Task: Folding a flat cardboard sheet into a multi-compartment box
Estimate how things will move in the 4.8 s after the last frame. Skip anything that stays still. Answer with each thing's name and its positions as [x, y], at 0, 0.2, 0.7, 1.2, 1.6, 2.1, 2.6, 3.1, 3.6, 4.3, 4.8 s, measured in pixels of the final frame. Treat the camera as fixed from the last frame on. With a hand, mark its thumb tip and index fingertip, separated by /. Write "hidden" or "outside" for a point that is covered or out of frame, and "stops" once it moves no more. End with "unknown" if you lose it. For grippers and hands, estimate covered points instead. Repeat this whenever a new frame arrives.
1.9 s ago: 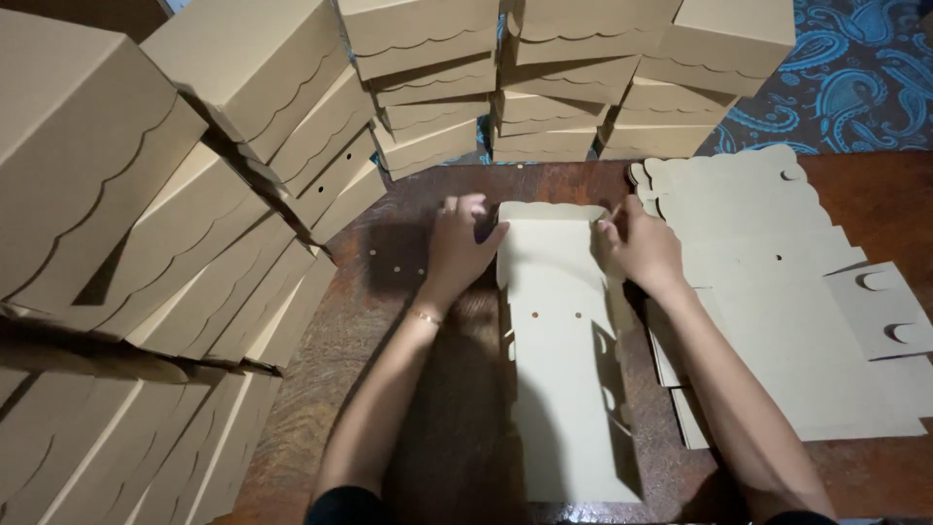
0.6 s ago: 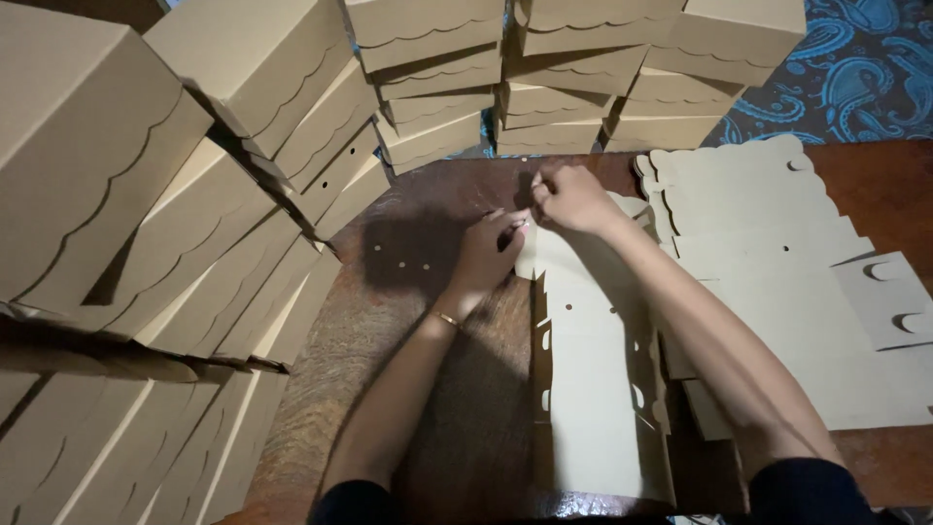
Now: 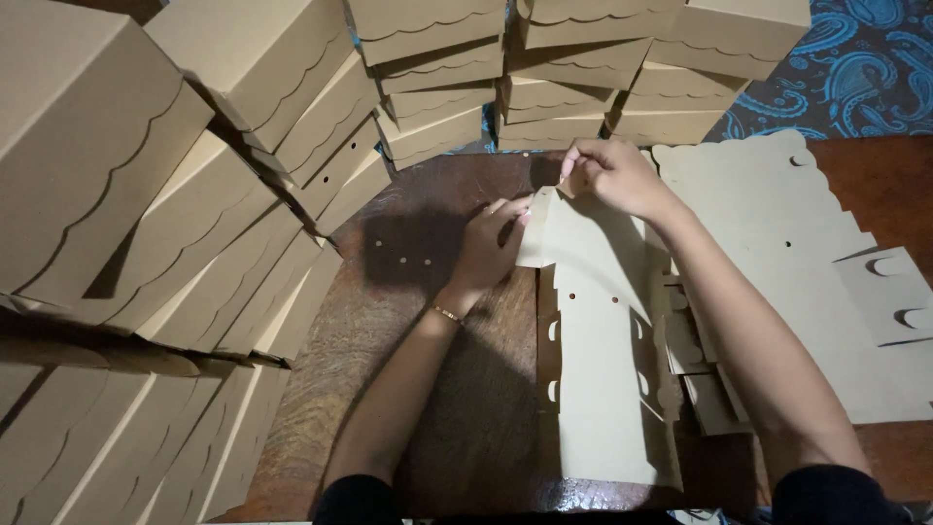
foldable cardboard box with scalloped lid: [601, 321] [604, 329] [607, 338] [602, 331] [598, 332] [602, 331] [604, 335] [597, 339] [597, 342] [576, 325] [577, 327]
left hand: [528, 214]/[538, 200] [527, 213]/[525, 204] [517, 216]/[514, 224] [512, 206]/[518, 216] [528, 210]/[521, 213] [527, 211]/[520, 213] [529, 213]/[513, 217] [528, 233]/[513, 241] [523, 239]/[504, 256] [508, 218]/[494, 238] [514, 222]/[501, 239]
right hand: [582, 168]/[564, 176] [566, 197]/[558, 188] [535, 224]/[543, 205] [535, 215]/[547, 222] [534, 207]/[529, 227] [528, 199]/[522, 220] [538, 211]/[531, 221] [535, 215]/[535, 230] [629, 245]/[627, 242] [615, 290]/[618, 277] [618, 282]/[618, 278]

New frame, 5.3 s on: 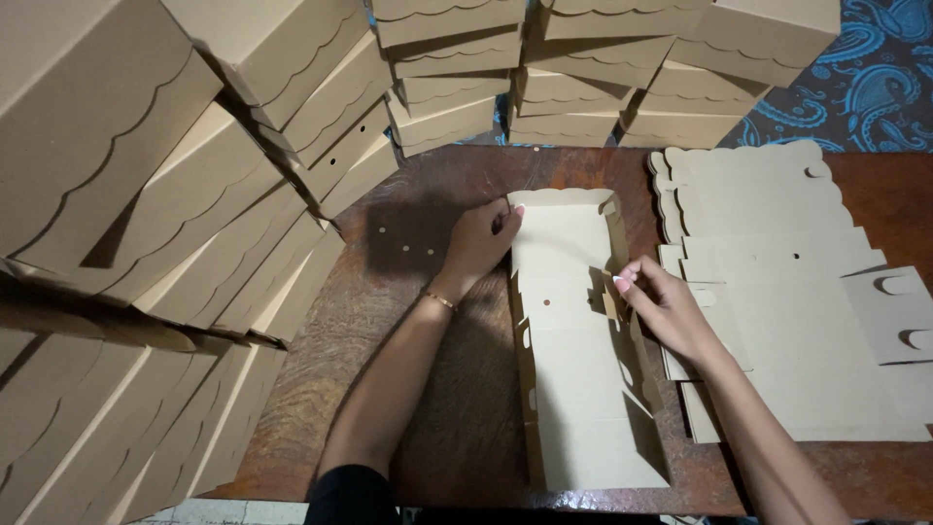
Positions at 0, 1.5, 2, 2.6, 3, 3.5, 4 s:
foldable cardboard box with scalloped lid: [576, 324] [577, 324] [566, 314] [547, 302] [533, 277] [538, 279] [536, 286]
left hand: [518, 214]/[505, 230] [519, 218]/[505, 232] [498, 205]/[485, 225] [598, 223]/[572, 237] [582, 224]/[566, 234] [580, 287]/[577, 284] [573, 302]/[580, 285]
right hand: [620, 282]/[619, 279] [619, 283]/[621, 280] [624, 278]/[624, 276] [611, 311]/[619, 313] [635, 277]/[625, 292] [627, 280]/[614, 279] [612, 283]/[600, 290]

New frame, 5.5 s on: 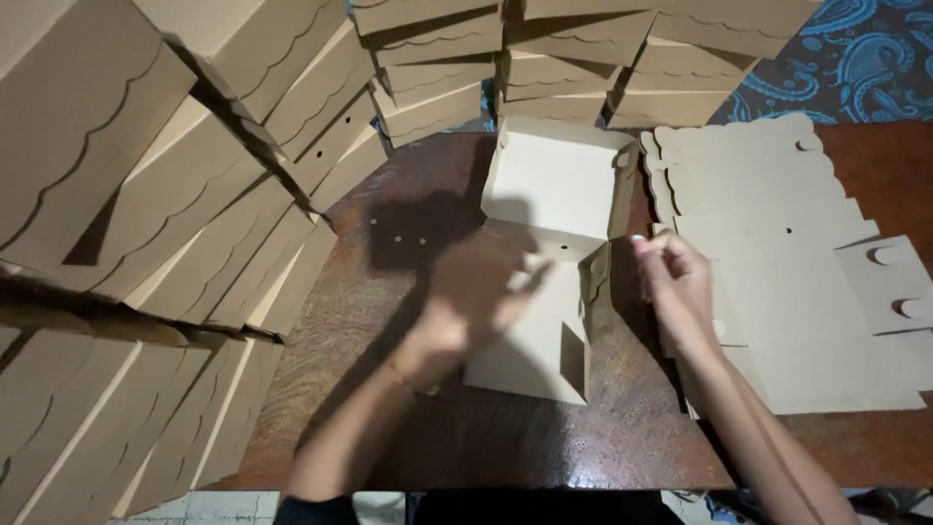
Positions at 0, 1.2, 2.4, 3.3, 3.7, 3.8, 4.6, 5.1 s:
left hand: [540, 266]/[528, 271] [479, 273]/[474, 232] [493, 270]/[488, 267] [471, 262]/[483, 268] [478, 262]/[489, 266] [479, 264]/[486, 268] [489, 272]/[494, 284] [487, 273]/[496, 277]
right hand: [639, 245]/[639, 269] [490, 214]/[499, 224] [507, 249]/[506, 265] [499, 263]/[498, 290] [500, 268]/[502, 292] [497, 269]/[500, 292] [502, 267]/[491, 290] [512, 257]/[502, 273]

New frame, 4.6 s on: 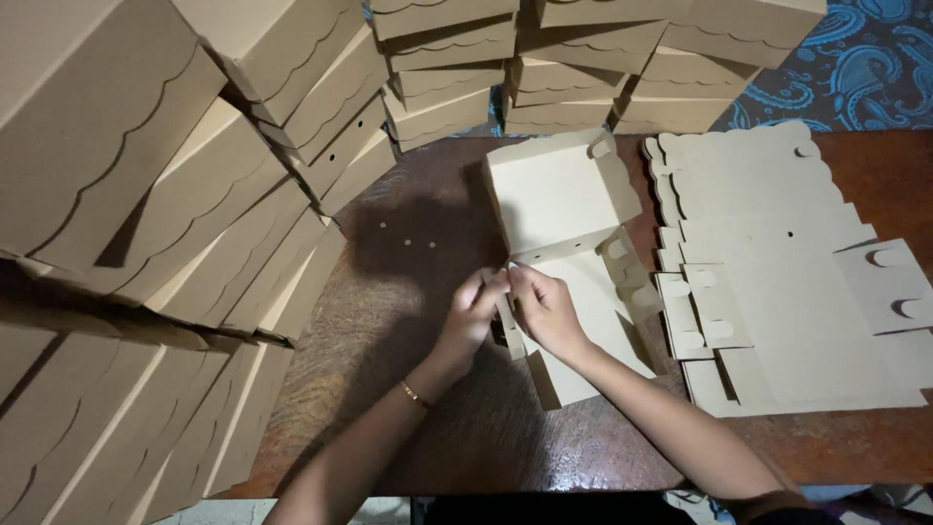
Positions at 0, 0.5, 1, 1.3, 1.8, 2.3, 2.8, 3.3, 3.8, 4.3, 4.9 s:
foldable cardboard box with scalloped lid: [569, 261] [571, 250] [567, 254] [562, 252] [550, 260] [551, 262] [536, 256] [505, 237] [506, 234] [515, 223] [516, 223]
left hand: [504, 274]/[508, 287] [501, 275]/[508, 280] [504, 270]/[506, 279] [507, 272]/[506, 280] [508, 277]/[491, 297] [517, 282]/[491, 302] [480, 276]/[466, 291] [475, 257]/[457, 277] [585, 386]/[550, 361] [568, 339]/[554, 341] [517, 344]/[545, 319]
right hand: [517, 270]/[506, 293] [527, 259]/[518, 276] [514, 261]/[510, 275] [510, 269]/[511, 276] [507, 278]/[504, 279] [508, 282]/[502, 281] [491, 300]/[488, 279] [589, 265]/[590, 258] [586, 273]/[586, 283] stops

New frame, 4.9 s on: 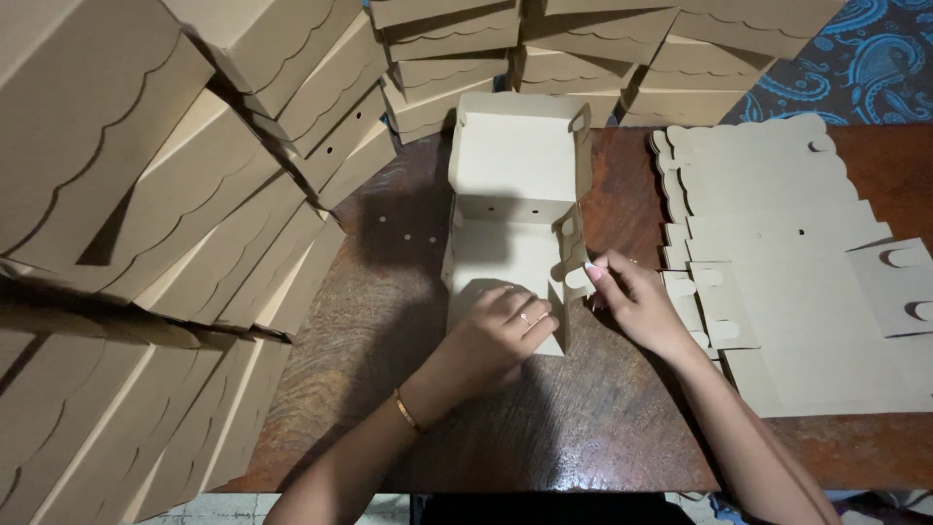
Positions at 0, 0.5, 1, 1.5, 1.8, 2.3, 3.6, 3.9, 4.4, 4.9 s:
foldable cardboard box with scalloped lid: [518, 222] [507, 214] [499, 215] [505, 219] [507, 223] [495, 232] [491, 235] [501, 235] [539, 236] [551, 223]
left hand: [517, 345]/[546, 321] [543, 317]/[558, 296] [536, 309]/[559, 286] [542, 315]/[565, 294] [541, 321]/[567, 297] [534, 332]/[571, 302] [547, 329]/[548, 299] [551, 333]/[558, 308] [547, 349]/[546, 301] [561, 371]/[569, 291]
right hand: [592, 267]/[590, 281] [579, 274]/[575, 285] [578, 269]/[568, 286] [565, 289]/[567, 301] [562, 290]/[566, 303] [566, 299]/[562, 316] [558, 298]/[558, 303] [567, 297]/[576, 296] [622, 266]/[635, 256] [546, 326]/[563, 313]

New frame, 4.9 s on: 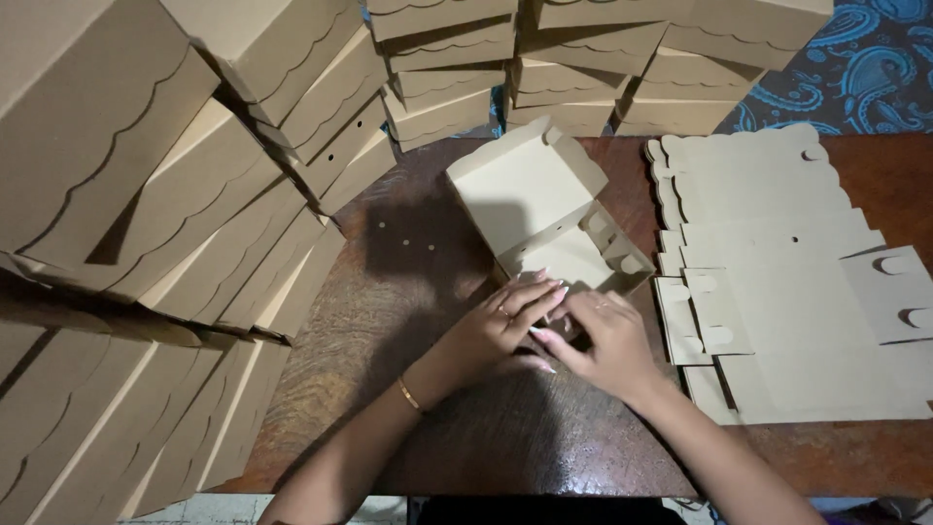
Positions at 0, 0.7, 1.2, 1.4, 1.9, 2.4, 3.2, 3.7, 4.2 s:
foldable cardboard box with scalloped lid: [548, 230] [543, 230] [569, 224] [570, 224] [571, 223] [570, 223] [570, 225] [565, 228] [558, 227]
left hand: [557, 375]/[565, 296] [538, 312]/[502, 303] [523, 306]/[519, 306] [522, 299]/[524, 304] [517, 293]/[525, 301] [520, 291]/[529, 300] [527, 297]/[535, 304] [534, 307]/[542, 313] [542, 316]/[547, 318]
right hand: [543, 331]/[560, 318] [556, 314]/[574, 328] [551, 325]/[561, 327] [552, 326]/[560, 323] [558, 323]/[560, 314] [559, 320]/[559, 309] [561, 315]/[552, 284] [565, 321]/[566, 310] [560, 323]/[568, 320]

